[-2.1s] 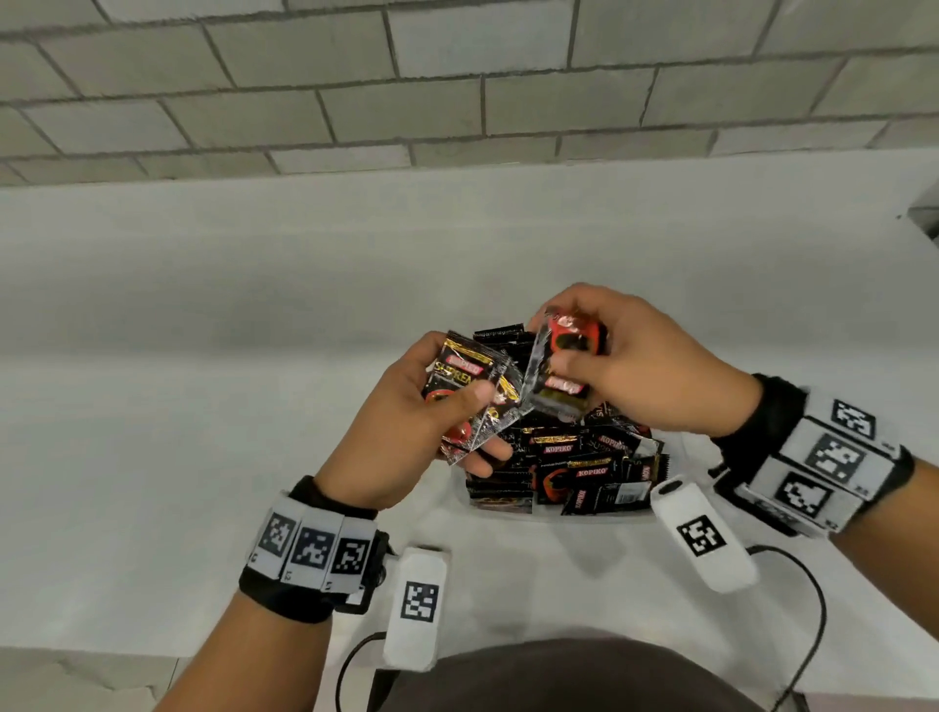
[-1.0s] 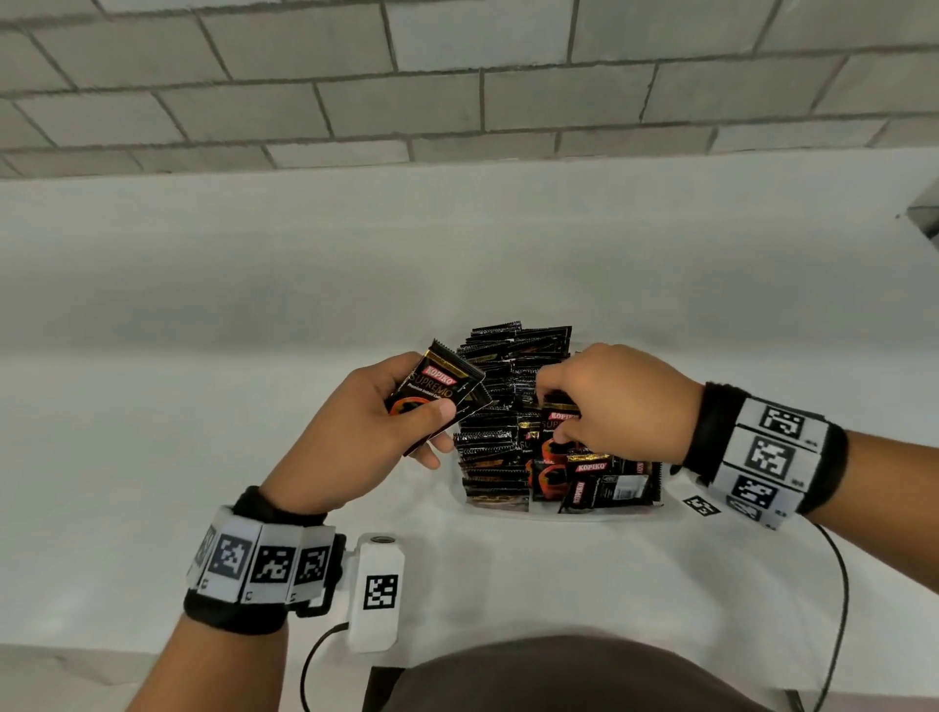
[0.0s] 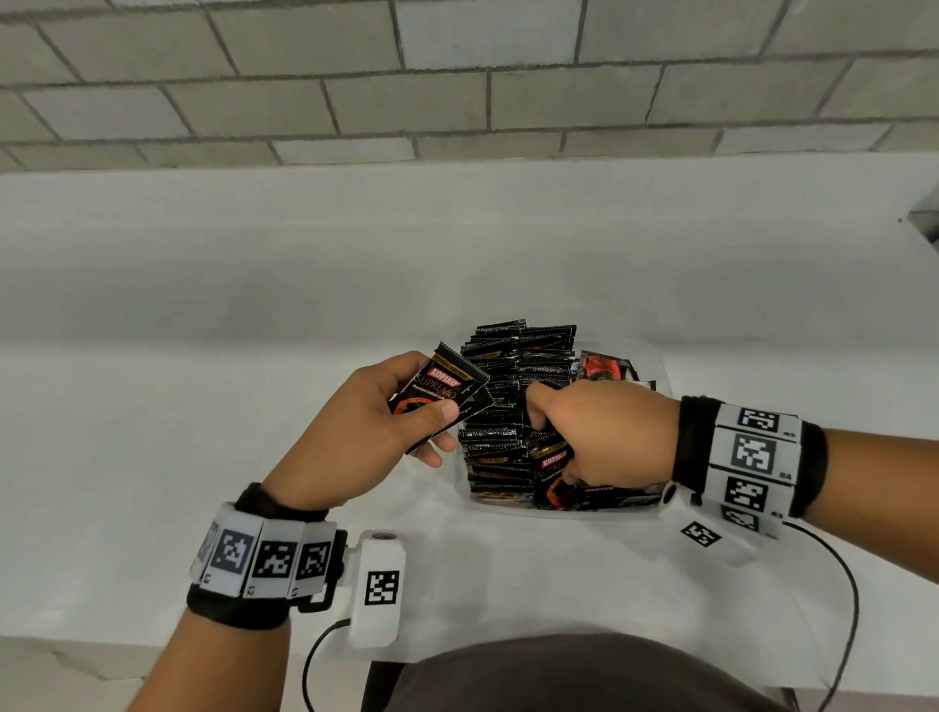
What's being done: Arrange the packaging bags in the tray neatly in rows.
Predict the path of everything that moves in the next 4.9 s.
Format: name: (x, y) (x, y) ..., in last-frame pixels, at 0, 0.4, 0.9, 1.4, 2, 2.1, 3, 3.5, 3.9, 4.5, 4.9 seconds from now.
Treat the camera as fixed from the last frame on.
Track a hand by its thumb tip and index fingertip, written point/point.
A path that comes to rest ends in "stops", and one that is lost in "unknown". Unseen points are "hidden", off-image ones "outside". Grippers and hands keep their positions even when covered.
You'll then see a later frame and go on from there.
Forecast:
black coffee sachet: (553, 464) (545, 420) (545, 433) (549, 449) (549, 449) (549, 449) hidden hidden hidden hidden hidden
black coffee sachet: (436, 391) (438, 388) (438, 384) (499, 373) (555, 403) (552, 417) (545, 448) (545, 448) hidden hidden hidden
black coffee sachet: (474, 404) (476, 402) (471, 407) (523, 401) (421, 367) (429, 369) (505, 385) (554, 413) (540, 443) (544, 438) hidden
left hand: (450, 404)/(461, 384) (450, 404)/(460, 385) (459, 405)/(468, 383) (501, 399)/(498, 377) (421, 396)/(436, 356) (431, 396)/(442, 362) (497, 416)/(463, 395) (510, 513)/(517, 473) (490, 494)/(505, 473) (512, 505)/(529, 450) (534, 505)/(550, 416)
right hand: (563, 471)/(542, 422) (570, 418)/(543, 390) (546, 445)/(545, 374) (518, 364)/(523, 343) (551, 403)/(550, 386) (546, 417)/(539, 387) (554, 382)/(530, 350) (575, 404)/(578, 403) (554, 433)/(544, 423) (558, 415)/(555, 411) (593, 453)/(596, 452)

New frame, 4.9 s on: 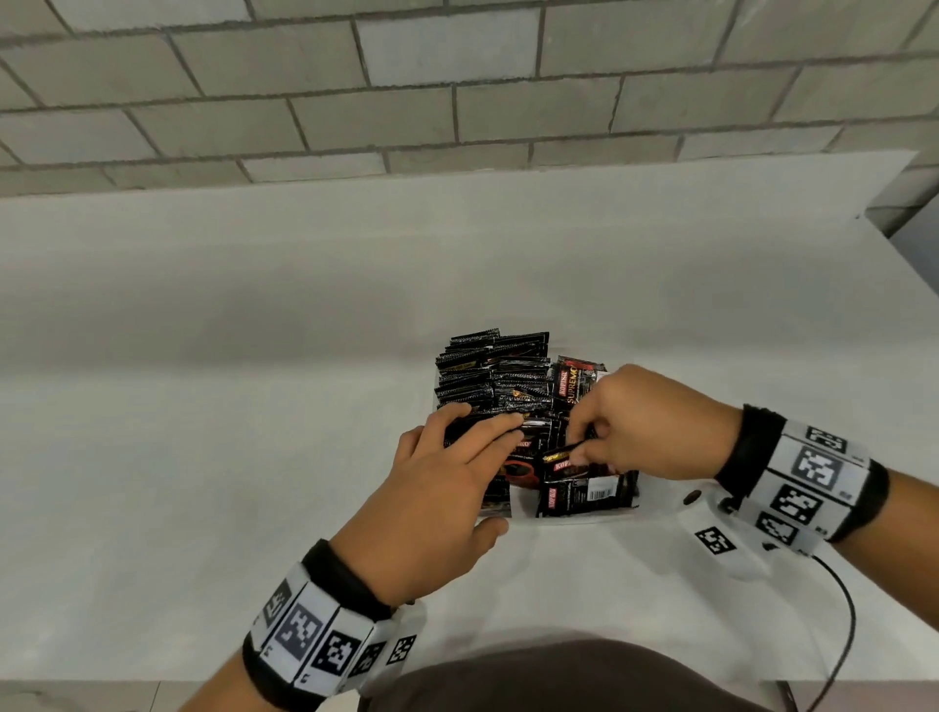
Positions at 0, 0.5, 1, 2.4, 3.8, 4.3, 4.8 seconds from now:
black coffee sachet: (566, 460) (590, 418) (541, 433) hidden hidden hidden hidden
black coffee sachet: hidden hidden hidden hidden (575, 487) (584, 425) (579, 454)
left hand: (512, 514)/(525, 424) (511, 511)/(524, 416) (506, 520)/(519, 422) (536, 533)/(536, 444) (533, 545)/(537, 497) (535, 529)/(528, 478) (527, 533)/(533, 469)
right hand: (568, 459)/(571, 458) (605, 410)/(599, 398) (573, 416)/(578, 398) (608, 395)/(606, 382) (572, 490)/(575, 467) (612, 427)/(633, 417) (572, 430)/(543, 389)

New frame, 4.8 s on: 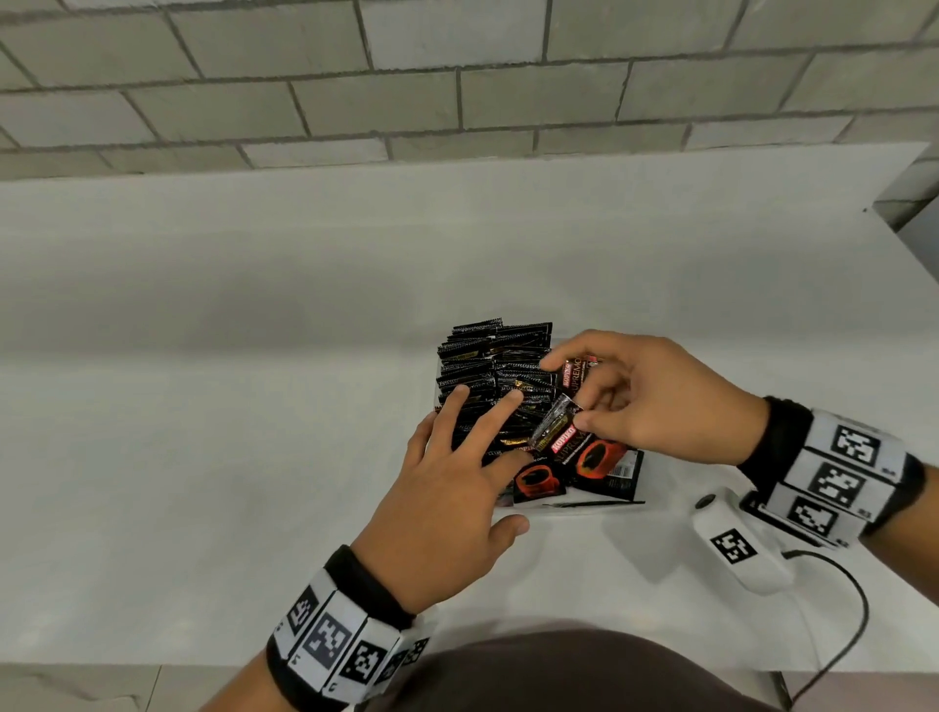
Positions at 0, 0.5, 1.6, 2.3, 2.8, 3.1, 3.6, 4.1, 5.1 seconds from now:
black coffee sachet: (581, 445) (537, 465) (538, 464) hidden hidden hidden hidden hidden hidden
black coffee sachet: hidden hidden (611, 452) (536, 478) (532, 473) (532, 473) (532, 473) hidden hidden
black coffee sachet: hidden hidden hidden hidden (595, 459) (599, 435) (573, 443) (536, 483) (530, 481)
left hand: (528, 523)/(535, 459) (517, 509)/(516, 455) (533, 529)/(523, 489) (514, 523)/(530, 476) (519, 531)/(539, 483) (521, 523)/(539, 483) (517, 514)/(524, 487) (512, 511)/(526, 480) (512, 517)/(524, 487)
right hand: (575, 420)/(546, 379) (560, 454)/(560, 450) (607, 454)/(613, 448) (546, 474)/(571, 460) (571, 457)/(586, 424) (601, 437)/(615, 428) (578, 433)/(597, 423) (546, 485)/(568, 471) (595, 439)/(611, 388)

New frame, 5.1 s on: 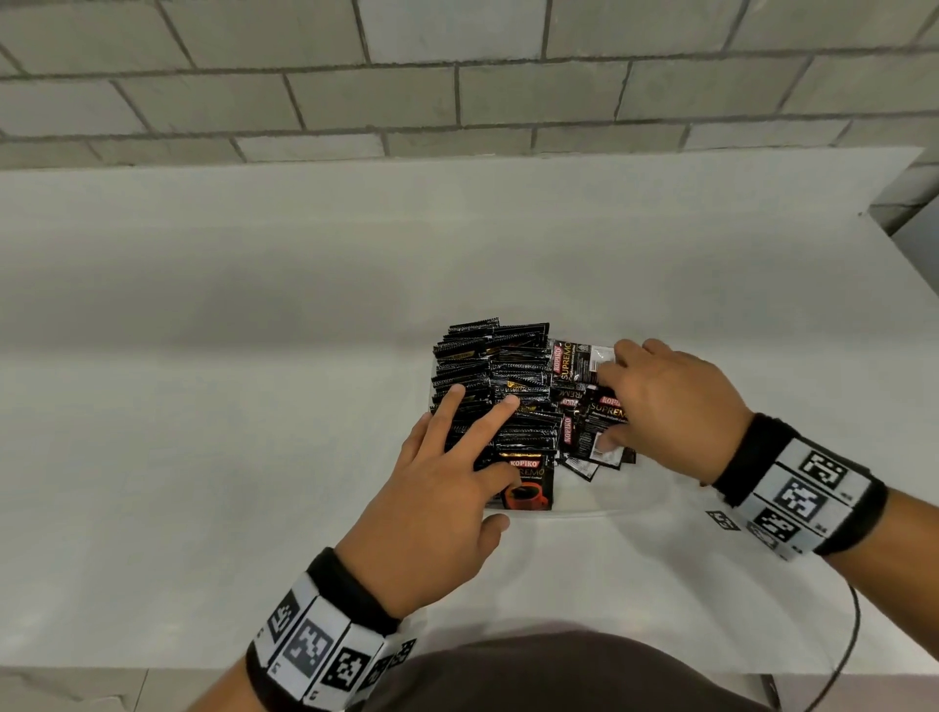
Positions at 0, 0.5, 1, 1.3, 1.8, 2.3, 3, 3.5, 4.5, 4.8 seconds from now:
black coffee sachet: (602, 414) (594, 428) (569, 467) (541, 484) (530, 486) (525, 482) (525, 482) hidden hidden hidden
black coffee sachet: hidden hidden hidden hidden hidden (584, 434) (595, 436) (536, 488) (528, 484) (528, 484)
right hand: (591, 440)/(607, 390) (628, 403)/(612, 401) (572, 454)/(571, 429) (570, 472)/(551, 461) (545, 481)/(548, 463) (584, 452)/(586, 405) (595, 428)/(551, 381) (553, 497)/(560, 482) (596, 454)/(562, 412) (602, 449)/(578, 416)

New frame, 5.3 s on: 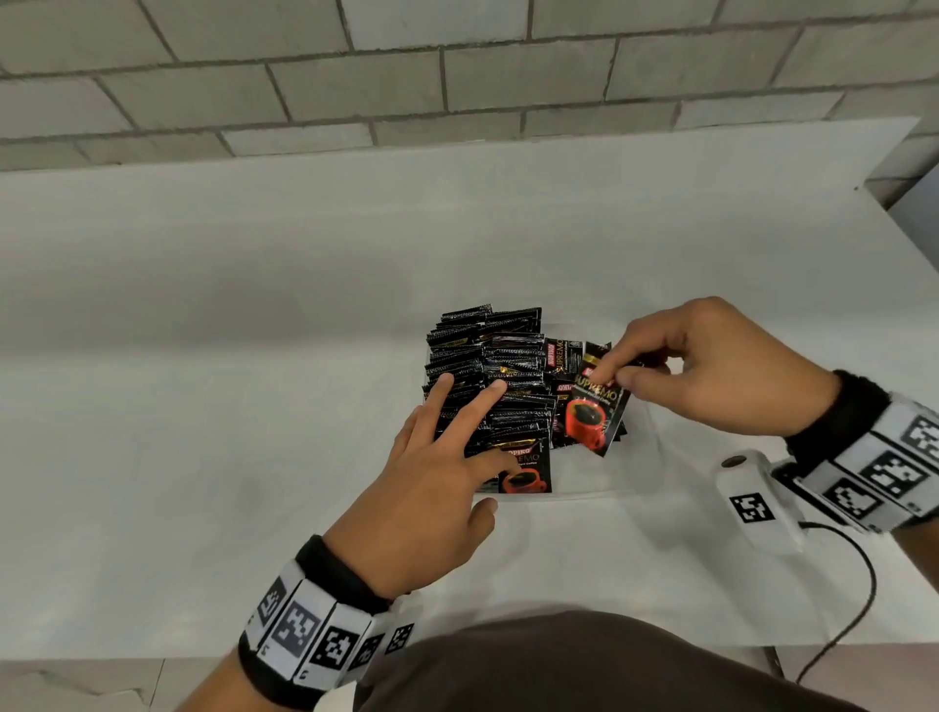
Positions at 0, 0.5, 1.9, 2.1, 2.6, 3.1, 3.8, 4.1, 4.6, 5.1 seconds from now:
black coffee sachet: (596, 402) (549, 431) (527, 467) (527, 467) hidden hidden hidden hidden hidden hidden
black coffee sachet: hidden hidden (589, 320) (591, 343) (543, 466) (524, 465) (524, 465) (524, 465) (524, 465) hidden
black coffee sachet: hidden hidden (566, 359) (566, 359) (566, 359) (566, 359) (570, 370) (571, 372) (596, 348) (533, 455)
left hand: (497, 502)/(525, 473) (494, 501)/(498, 475) (508, 514)/(527, 473) (509, 512)/(528, 472) (504, 505)/(503, 474) (509, 513)/(535, 478) (506, 512)/(532, 473) (505, 513)/(533, 473) (506, 511)/(531, 472) (498, 507)/(506, 489)
right hand: (615, 381)/(594, 383) (569, 419)/(581, 409) (594, 333)/(597, 335) (590, 337)/(594, 324) (552, 475)/(564, 456) (555, 462)/(583, 437) (569, 403)/(572, 370) (581, 413)/(546, 347) (624, 352)/(594, 321) (553, 478)/(579, 465)

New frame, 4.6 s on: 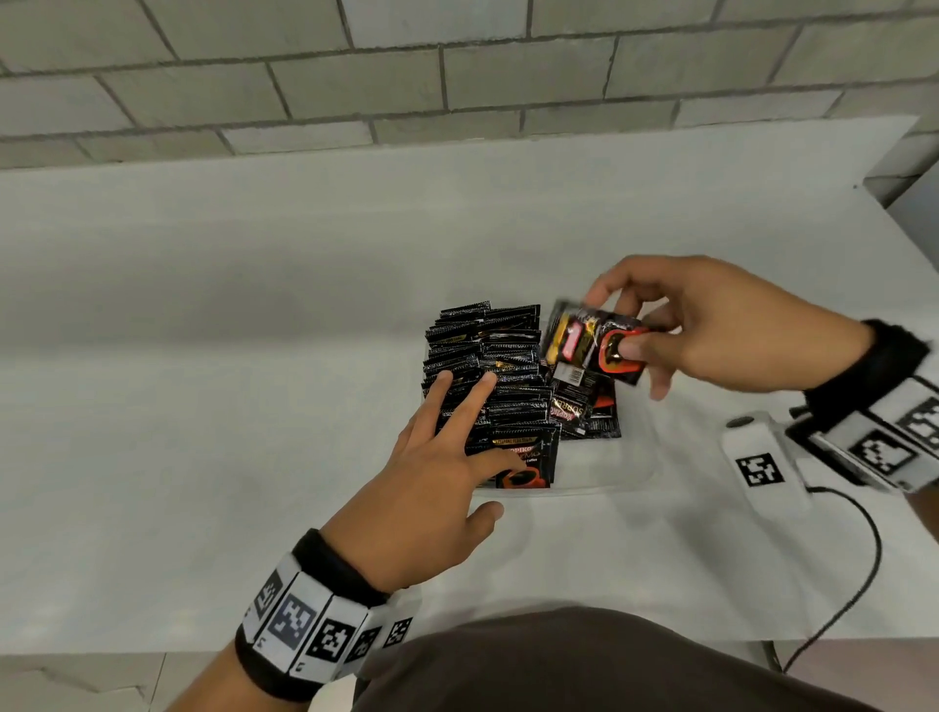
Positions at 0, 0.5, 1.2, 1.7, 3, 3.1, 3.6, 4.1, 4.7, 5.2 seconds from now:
black coffee sachet: (594, 344) (532, 451) (523, 463) (523, 463) hidden hidden hidden hidden hidden hidden
black coffee sachet: hidden (576, 376) (576, 376) (577, 389) (546, 447) (540, 449) (519, 460) (519, 460) (519, 460) hidden
black coffee sachet: hidden hidden hidden hidden (574, 363) (574, 363) (574, 363) (574, 374) (594, 392) (531, 468)
left hand: (504, 507)/(530, 467) (497, 503)/(504, 484) (503, 503)/(529, 484) (500, 503)/(526, 482) (498, 500)/(513, 493) (491, 499)/(502, 490) (487, 499)/(525, 481) (487, 502)/(525, 479) (503, 496)/(524, 470) (506, 501)/(502, 468)
right hand: (622, 348)/(592, 317) (552, 474)/(577, 461) (561, 460)/(558, 468) (589, 403)/(556, 380) (555, 446)/(559, 438) (552, 447)/(569, 436) (589, 418)/(578, 432) (567, 384)/(554, 363) (602, 385)/(586, 368) (548, 469)/(560, 462)

